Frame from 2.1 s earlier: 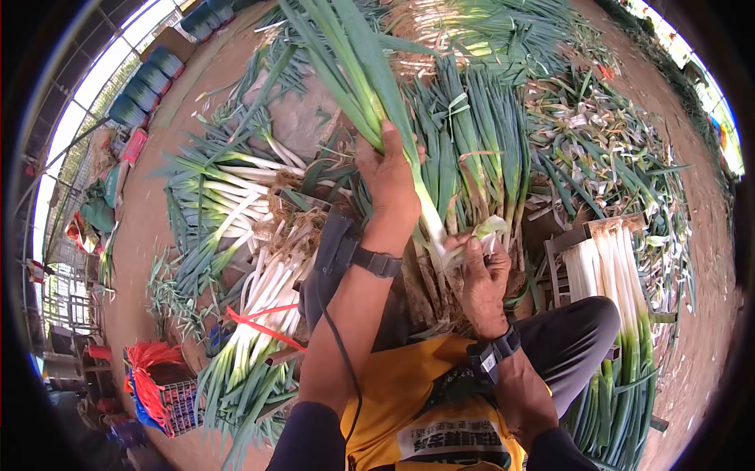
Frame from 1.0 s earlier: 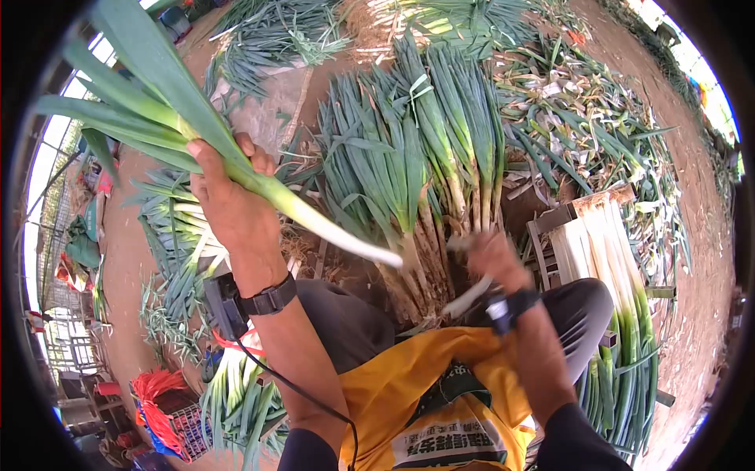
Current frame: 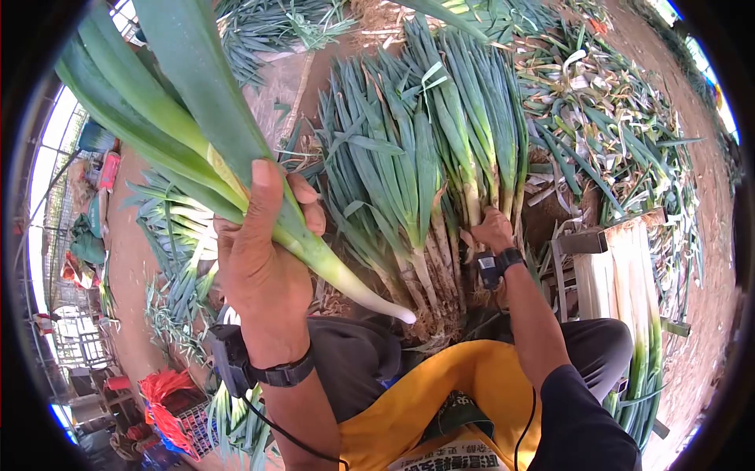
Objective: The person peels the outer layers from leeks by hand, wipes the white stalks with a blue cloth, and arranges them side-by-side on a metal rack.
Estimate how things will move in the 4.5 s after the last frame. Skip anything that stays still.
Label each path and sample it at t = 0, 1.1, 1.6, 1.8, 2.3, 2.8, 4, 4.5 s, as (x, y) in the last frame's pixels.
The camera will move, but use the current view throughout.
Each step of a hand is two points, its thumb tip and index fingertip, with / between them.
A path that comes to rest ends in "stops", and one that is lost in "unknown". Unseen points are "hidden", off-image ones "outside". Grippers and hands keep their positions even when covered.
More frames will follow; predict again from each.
slender leek with curved white stalk: (254, 206) (270, 256) (284, 266) (289, 257) (249, 258) (194, 253) (243, 246) (213, 282)
thick leek with roots: (470, 183) (382, 274) (373, 360) (326, 362) (236, 378) (223, 328) (261, 309) (313, 374)
left hand: (257, 169)/(266, 162) (253, 235)/(286, 192) (288, 233)/(292, 176) (289, 213)/(294, 168) (217, 207)/(227, 172) (177, 222)/(185, 192) (235, 212)/(236, 174) (211, 279)/(228, 203)
right hand: (467, 230)/(486, 215) (472, 376)/(457, 319) (405, 283)/(415, 246) (406, 282)/(419, 259) (424, 380)/(429, 362) (429, 364)/(428, 357) (353, 293)/(314, 217) (407, 286)/(385, 192)

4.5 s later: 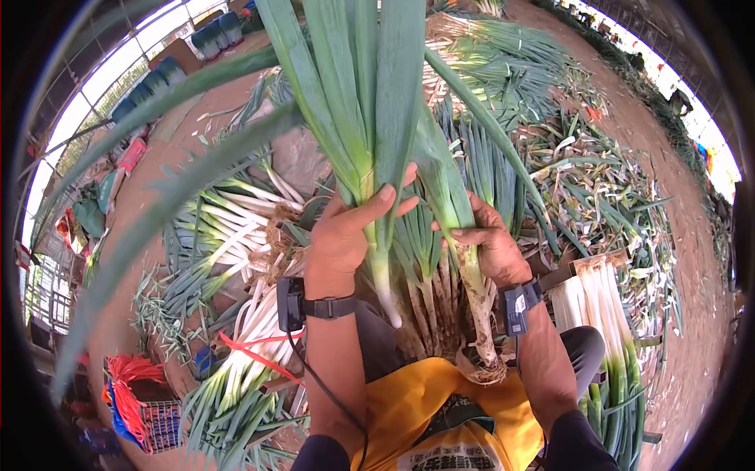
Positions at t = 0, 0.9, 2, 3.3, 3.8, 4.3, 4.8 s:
slender leek with curved white stalk: (369, 194) (389, 196) (339, 189) (300, 193) (338, 194) (333, 195) (318, 200)
thick leek with roots: (451, 206) (439, 218) (373, 200) (332, 183) (367, 195) (370, 199) (361, 189)
left hand: (388, 182)/(393, 160) (414, 188)/(396, 169) (357, 165)/(339, 152) (316, 168)/(312, 152) (359, 168)/(350, 158) (353, 176)/(359, 154) (329, 195)/(354, 163)
right hand: (455, 235)/(446, 190) (425, 233)/(431, 207) (450, 301)/(452, 273) (497, 275)/(503, 250) (445, 295)/(446, 285) (457, 301)/(449, 294) (457, 304)/(438, 315)

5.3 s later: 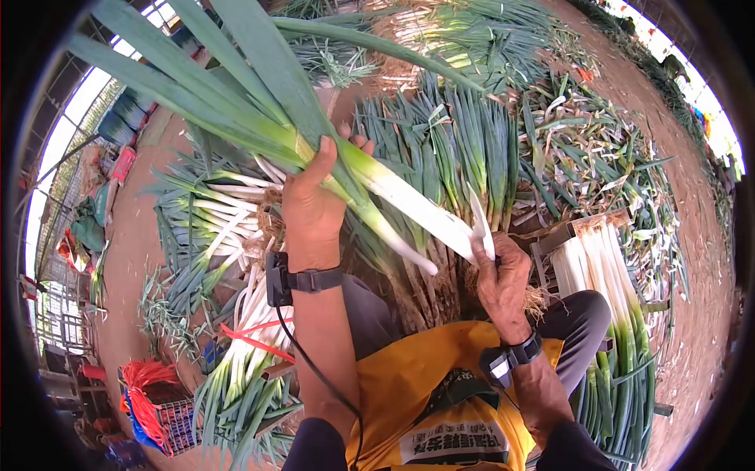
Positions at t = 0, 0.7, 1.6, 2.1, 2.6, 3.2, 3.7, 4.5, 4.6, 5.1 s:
slender leek with curved white stalk: (313, 165) (281, 170) (244, 182) (215, 198) (258, 178) (287, 171) (313, 170) (275, 184) (301, 172) (533, 203)
thick leek with roots: (348, 155) (320, 173) (283, 174) (251, 189) (299, 177) (319, 173) (343, 163) (296, 167) (325, 153) (533, 181)
left hand: (328, 142)/(330, 123) (288, 141)/(284, 131) (238, 155)/(248, 158) (210, 170)/(216, 166) (259, 153)/(271, 143) (250, 150)/(280, 127) (321, 143)/(334, 136) (253, 153)/(267, 146) (292, 144)/(308, 134) (511, 187)/(525, 180)
right hand: (477, 245)/(478, 239) (493, 282)/(488, 271) (487, 221)/(475, 213) (510, 271)/(515, 268) (428, 279)/(426, 259) (435, 313)/(427, 293) (443, 317)/(441, 289) (424, 333)/(425, 294) (415, 280)/(415, 238) (616, 218)/(591, 191)

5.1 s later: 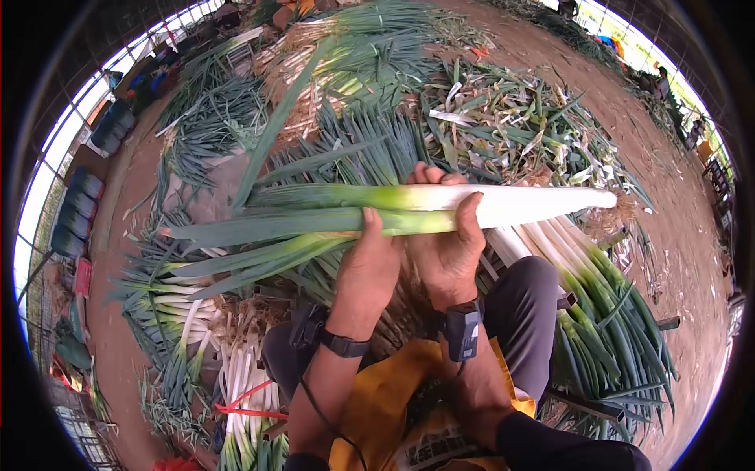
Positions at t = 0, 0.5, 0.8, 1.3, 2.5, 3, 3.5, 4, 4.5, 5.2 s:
slender leek with curved white stalk: (377, 224) hidden (721, 229) (581, 299) (577, 297) (565, 312) stops
thick leek with roots: (389, 198) hidden (720, 217) (590, 290) (586, 290) (585, 298) (573, 299) (583, 307) stops
left hand: (369, 213)/(393, 195) (437, 249)/(450, 246) (430, 233)/(439, 239) (424, 237)/(431, 245) (521, 253)/(525, 228) (527, 262)/(520, 224) (530, 257)/(522, 221) (535, 258)/(538, 230) stops

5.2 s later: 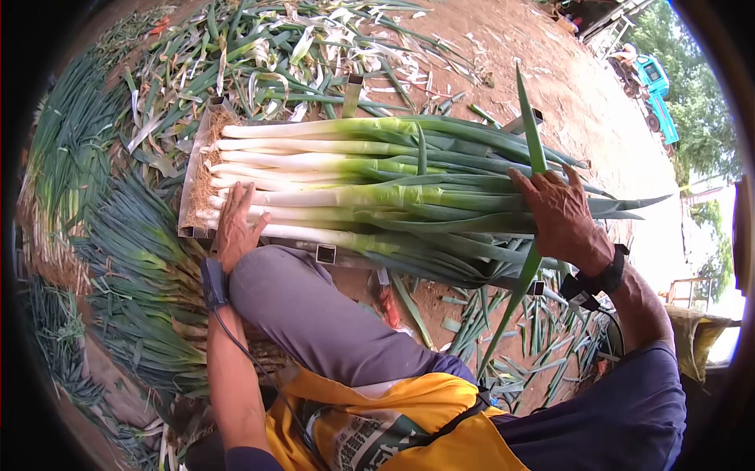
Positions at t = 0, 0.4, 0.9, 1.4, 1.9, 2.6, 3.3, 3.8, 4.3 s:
right hand: (540, 231)/(518, 175) (560, 203)/(542, 179) (540, 244)/(517, 160) (417, 241)/(373, 201) (388, 245)/(363, 195) (341, 205)/(334, 187) (332, 223)/(286, 191) (192, 360)/(194, 351) (251, 389)/(236, 381)

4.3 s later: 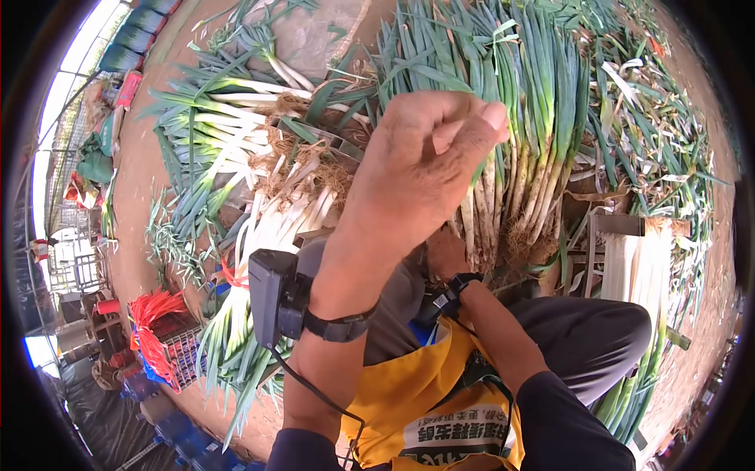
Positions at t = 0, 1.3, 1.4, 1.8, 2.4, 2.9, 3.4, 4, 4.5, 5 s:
leek with long white stalk: hidden (532, 182) (545, 193) (517, 165) (494, 140) (502, 151) (452, 146) (335, 142) (357, 117) (319, 83)
outer leek leaves with white sheath: hidden hidden hidden hidden (565, 134) (573, 148) (597, 160) (567, 302) (524, 408) (703, 272)
left hand: (498, 109)/(495, 120) (512, 97)/(529, 94) (521, 94)/(545, 93) (507, 77)/(515, 63) (481, 63)/(518, 58) (515, 92)/(524, 73) (410, 48)/(460, 85) (233, 58)/(302, 63) (277, 47)/(328, 67) (237, 29)/(297, 47)
right hand: (432, 246)/(437, 224) (507, 194)/(555, 133) (513, 188)/(555, 137) (531, 194)/(528, 167) (535, 187)/(533, 155) (537, 177)/(523, 169) (578, 177)/(569, 155) (587, 360)/(570, 354) (551, 454)/(560, 435) (705, 344)/(716, 308)

